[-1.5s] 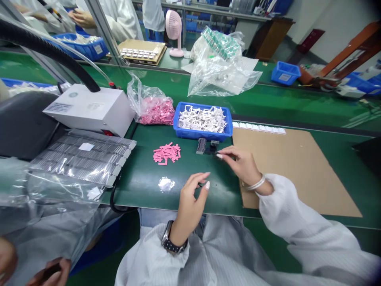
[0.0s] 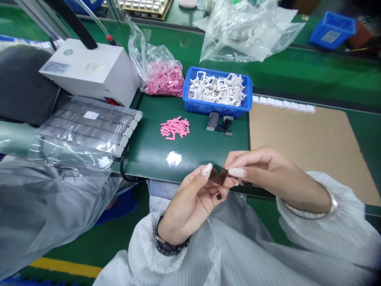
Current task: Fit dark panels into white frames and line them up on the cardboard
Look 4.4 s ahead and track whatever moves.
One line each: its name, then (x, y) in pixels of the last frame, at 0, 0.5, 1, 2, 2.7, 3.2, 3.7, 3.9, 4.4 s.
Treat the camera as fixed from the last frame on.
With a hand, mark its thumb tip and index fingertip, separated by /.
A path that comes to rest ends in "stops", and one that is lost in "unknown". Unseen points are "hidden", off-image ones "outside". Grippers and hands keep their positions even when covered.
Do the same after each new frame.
dark glass panel: (218, 175) (222, 181) (225, 186) (225, 185) (217, 187) (221, 188) (221, 186) (221, 187) (222, 191)
left hand: (212, 168)/(218, 175) (216, 173)/(227, 172) (217, 175)/(232, 177) (217, 173)/(233, 175) (218, 194)/(227, 183) (223, 200)/(231, 188) (224, 200)/(234, 187) (225, 199)/(232, 187) (230, 201)/(234, 188)
right hand: (226, 174)/(230, 187) (235, 177)/(236, 194) (236, 183)/(239, 202) (229, 188)/(238, 194) (229, 187)/(237, 208) (231, 188)/(238, 210) (232, 189)/(240, 211) stops

